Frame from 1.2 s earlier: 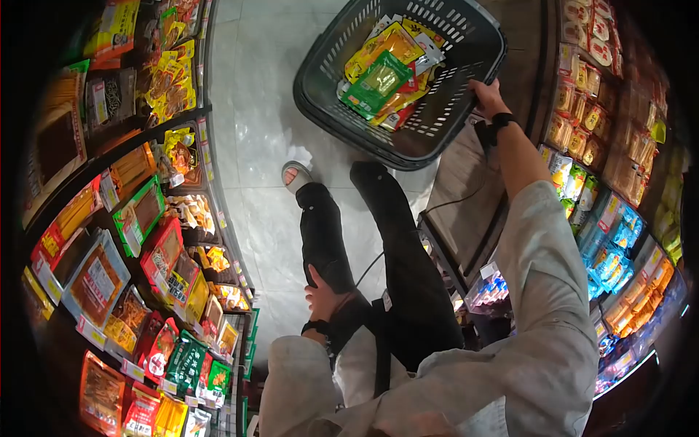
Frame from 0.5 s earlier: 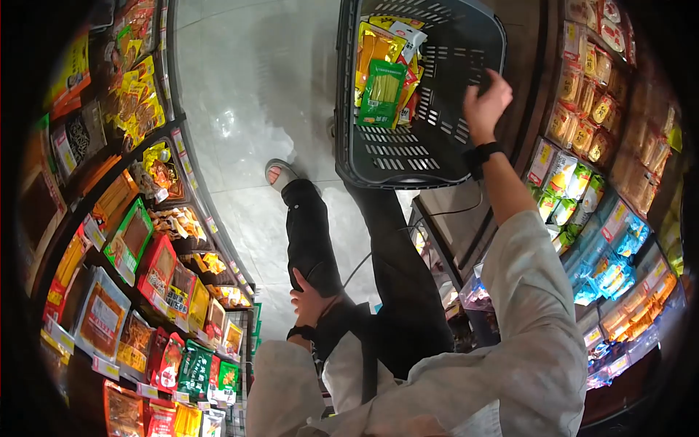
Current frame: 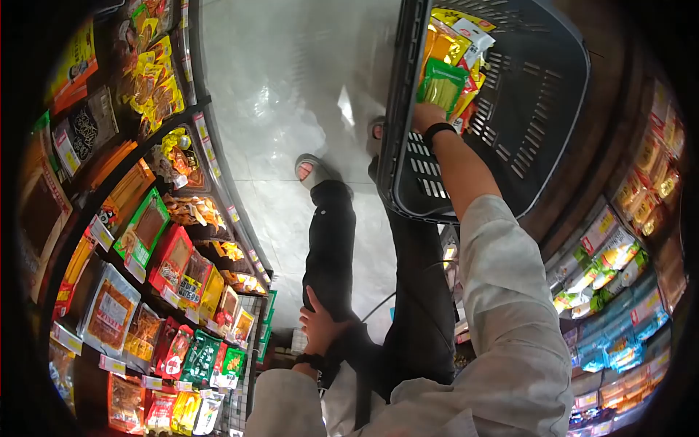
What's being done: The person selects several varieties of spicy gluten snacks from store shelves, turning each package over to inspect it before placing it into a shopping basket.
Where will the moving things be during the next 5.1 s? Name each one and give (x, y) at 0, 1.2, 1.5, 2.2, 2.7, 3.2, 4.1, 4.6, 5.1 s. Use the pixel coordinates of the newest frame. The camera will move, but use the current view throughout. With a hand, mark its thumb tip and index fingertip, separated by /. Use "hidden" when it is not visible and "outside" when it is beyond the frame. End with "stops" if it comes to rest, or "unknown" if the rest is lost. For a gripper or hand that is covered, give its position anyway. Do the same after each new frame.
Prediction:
green spicy gluten snack packet: (440, 90) (454, 108) (524, 158) hidden outside outside outside outside outside
left hand: (349, 326)/(303, 288) (350, 323)/(303, 286) (349, 327)/(294, 291) outside outside outside outside outside outside
right hand: (415, 118)/(411, 110) (442, 115)/(460, 108) (477, 150)/(482, 138) outside outside outside outside outside outside

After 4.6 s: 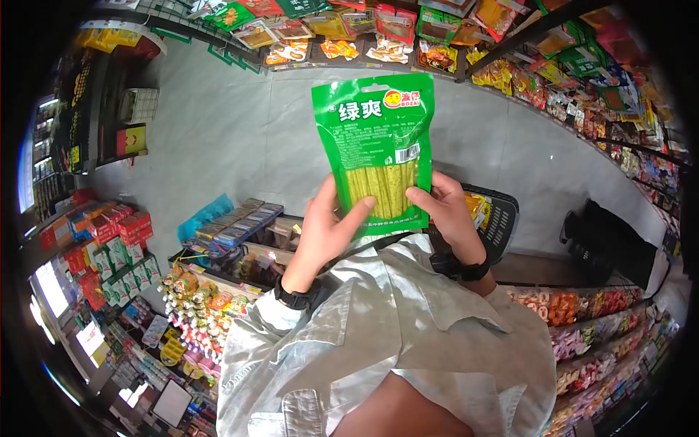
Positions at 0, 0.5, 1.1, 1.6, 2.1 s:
green spicy gluten snack packet: (377, 155) (304, 157) (192, 166) (163, 188) (184, 172)
left hand: (370, 200)/(359, 169) (298, 201)/(290, 172) (190, 199)/(188, 177) (168, 220)/(167, 202) (186, 209)/(184, 187)
right hand: (409, 191)/(402, 178) (338, 192)/(335, 176) (206, 200)/(205, 189) (173, 208)/(174, 199) (197, 207)/(199, 190)

